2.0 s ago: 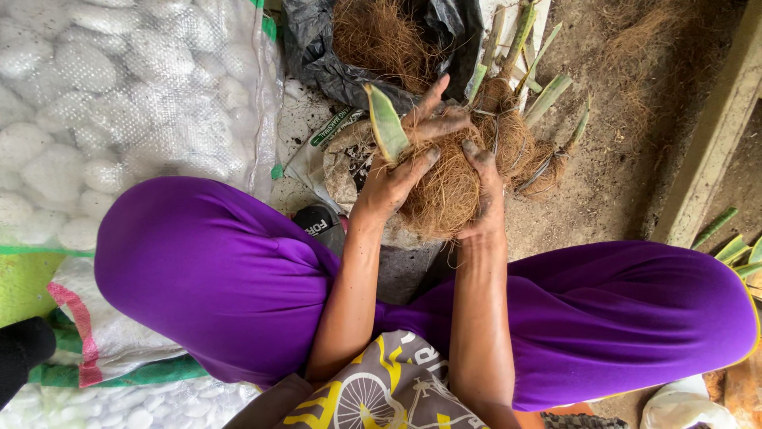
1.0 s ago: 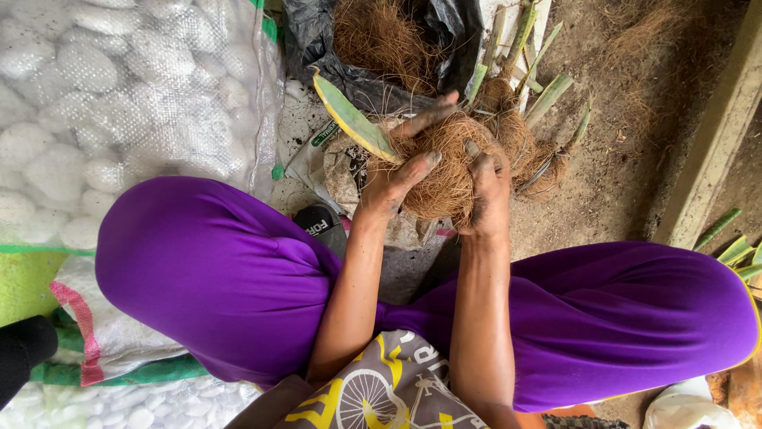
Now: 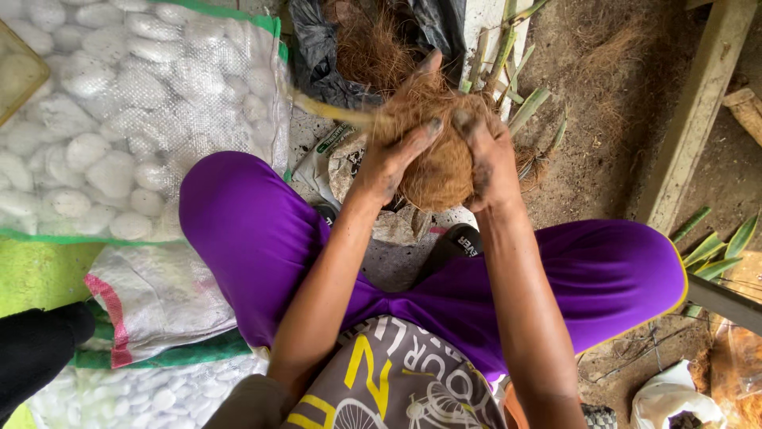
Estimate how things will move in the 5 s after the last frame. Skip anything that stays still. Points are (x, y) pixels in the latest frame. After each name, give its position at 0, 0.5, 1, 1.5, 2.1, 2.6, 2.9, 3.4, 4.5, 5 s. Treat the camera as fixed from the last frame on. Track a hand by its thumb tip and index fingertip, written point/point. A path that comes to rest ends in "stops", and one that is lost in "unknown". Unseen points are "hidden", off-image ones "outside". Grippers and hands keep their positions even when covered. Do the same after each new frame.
coconut fiber ball with snake plant leaf: (433, 155) (432, 151) (437, 164) (418, 157) (426, 159) (424, 153) (435, 167) (422, 160) (444, 167) (423, 157)
left hand: (423, 136)/(428, 111) (392, 139)/(413, 130) (416, 135)/(427, 94) (374, 129)/(412, 119) (402, 138)/(415, 126) (393, 131)/(412, 113) (418, 141)/(421, 116) (385, 135)/(409, 128) (425, 154)/(421, 125) (377, 150)/(380, 113)
right hand: (470, 121)/(458, 108) (443, 207)/(497, 112) (472, 148)/(483, 128) (396, 213)/(440, 138) (460, 161)/(488, 112) (401, 186)/(428, 137) (451, 158)/(457, 125) (397, 221)/(445, 137) (522, 148)/(506, 101) (407, 188)/(437, 131)

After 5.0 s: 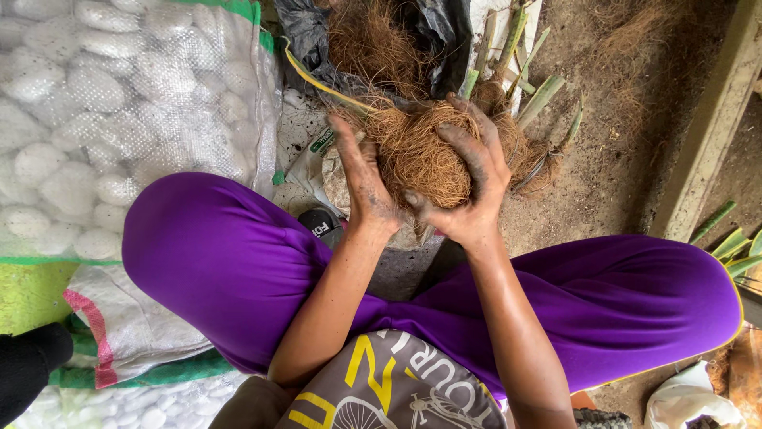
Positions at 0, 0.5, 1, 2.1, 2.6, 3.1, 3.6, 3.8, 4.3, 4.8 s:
coconut fiber ball with snake plant leaf: (425, 157) (439, 149) (447, 167) (424, 158) (428, 150) (420, 154) (437, 154) (439, 154) (436, 155) (416, 143)
left hand: (373, 151)/(377, 108) (381, 146)/(391, 102) (383, 154)/(413, 126) (364, 135)/(410, 118) (351, 122)/(403, 107) (359, 136)/(399, 121) (404, 135)/(398, 110) (404, 130)/(413, 111) (383, 120)/(409, 109) (352, 103)/(393, 97)
right hand: (408, 193)/(441, 129) (442, 179)/(461, 130) (502, 165)/(522, 105) (440, 201)/(472, 116) (522, 182)/(533, 90) (406, 183)/(425, 129) (478, 145)/(467, 104) (479, 141)/(473, 103) (545, 134)/(506, 73) (472, 198)/(507, 111)

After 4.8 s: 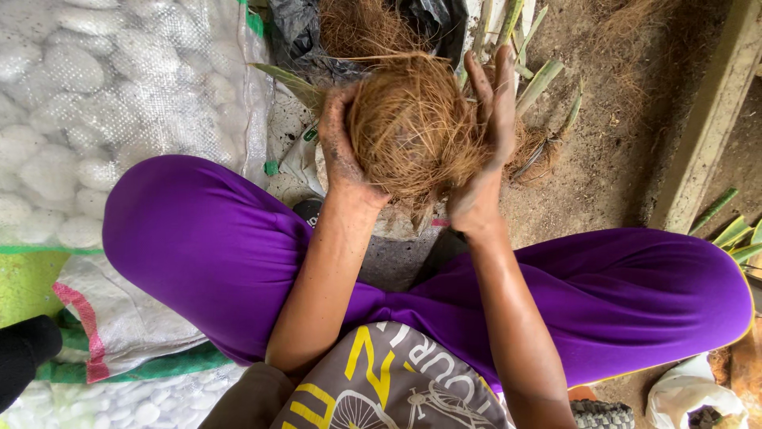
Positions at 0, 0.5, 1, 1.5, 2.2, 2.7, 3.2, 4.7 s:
coconut fiber ball with snake plant leaf: (411, 129) (427, 141) (443, 150) (419, 143) (431, 150) (427, 144) (426, 148) (417, 149)
left hand: (345, 87)/(386, 81) (381, 121)/(401, 92) (427, 140)/(433, 109) (372, 114)/(390, 103) (387, 127)/(406, 110) (378, 120)/(407, 96) (391, 123)/(418, 107) (362, 125)/(396, 111)
right hand: (468, 181)/(503, 90) (410, 174)/(427, 124) (483, 134)/(478, 83) (429, 190)/(461, 100) (483, 141)/(505, 82) (415, 174)/(439, 113) (460, 141)/(488, 89) (387, 190)/(411, 135)

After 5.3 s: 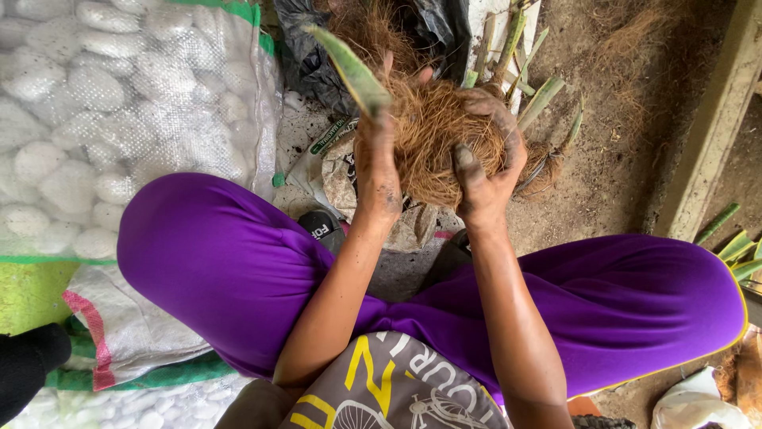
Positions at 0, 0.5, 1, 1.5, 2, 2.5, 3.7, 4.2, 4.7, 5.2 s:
coconut fiber ball with snake plant leaf: (436, 143) (437, 165) (429, 157) (458, 178) (452, 169) (436, 166) (442, 174) (424, 158) (431, 164) (420, 158)
left hand: (368, 124)/(377, 90) (405, 142)/(410, 124) (394, 128)/(398, 75) (433, 169)/(440, 127) (401, 145)/(434, 123) (392, 139)/(418, 106) (388, 124)/(427, 94) (363, 133)/(406, 119) (416, 144)/(421, 108) (376, 134)/(401, 123)
right hand: (461, 154)/(466, 112) (457, 161)/(463, 115) (402, 195)/(429, 141) (479, 167)/(474, 135) (554, 187)/(556, 97) (426, 183)/(436, 145) (475, 165)/(448, 129) (424, 219)/(476, 136) (452, 158)/(445, 121) (393, 229)/(446, 140)

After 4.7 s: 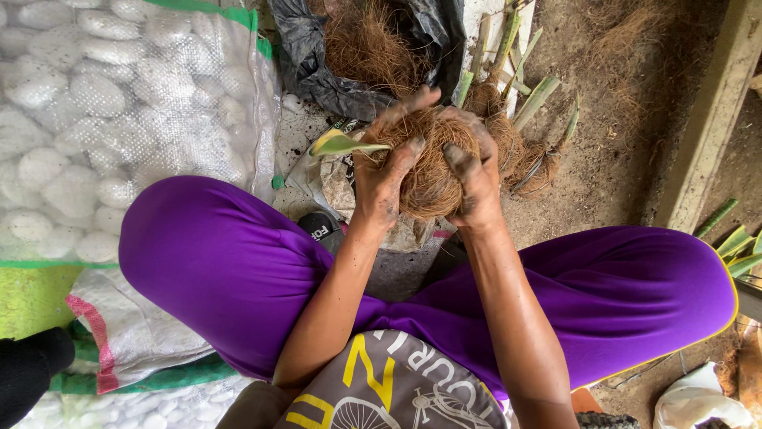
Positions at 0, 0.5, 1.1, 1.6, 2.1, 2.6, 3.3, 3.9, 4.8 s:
coconut fiber ball with snake plant leaf: (429, 164) (417, 158) (430, 160) (433, 160) (423, 157) (394, 145) (370, 151) (377, 156) (390, 151)
loose clump of brown coconut fiber: (373, 50) (373, 50) (373, 50) (373, 50) (373, 50) (373, 50) (374, 45) (382, 34) (402, 28)
left hand: (413, 144)/(418, 109) (374, 135)/(399, 124) (406, 136)/(405, 98) (392, 149)/(408, 119) (398, 131)/(407, 107) (346, 117)/(377, 95) (326, 124)/(350, 93) (334, 135)/(359, 93) (349, 130)/(377, 86)
right hand: (449, 158)/(441, 121) (392, 229)/(442, 140) (451, 143)/(439, 117) (487, 220)/(516, 118) (415, 177)/(429, 145) (501, 159)/(443, 112) (383, 70)/(416, 33) (404, 51)/(409, 35) (443, 23)/(442, 27)

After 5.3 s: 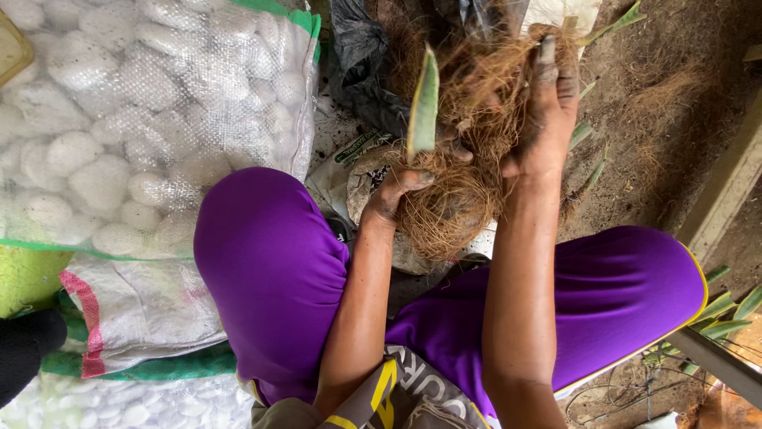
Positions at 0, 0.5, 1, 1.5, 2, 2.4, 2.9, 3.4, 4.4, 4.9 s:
coconut fiber ball with snake plant leaf: (445, 203) (446, 202) (450, 221) (416, 159) (444, 200) (424, 150) (458, 164) (474, 185) (493, 189) (470, 192)
loose clump of brown coconut fiber: (491, 83) (604, 66) (564, 100) (673, 56) (482, 98) (698, 68) (492, 118) hidden hidden hidden
left hand: (435, 170)/(462, 139) (426, 174)/(452, 126) (442, 195)/(469, 141) (393, 209)/(399, 128) (426, 157)/(440, 149) (402, 165)/(398, 107) (417, 134)/(418, 104) (453, 164)/(447, 130) (461, 182)/(464, 104) (434, 235)/(438, 164)
right hand: (547, 62)/(557, 39) (623, 93)/(661, 57) (599, 97)/(633, 62) (660, 90)/(695, 39) (499, 91)/(507, 74) (719, 89)/(748, 55) (523, 149)/(591, 127) (459, 216)/(517, 161) (493, 227)/(523, 153) (532, 203)/(539, 156)

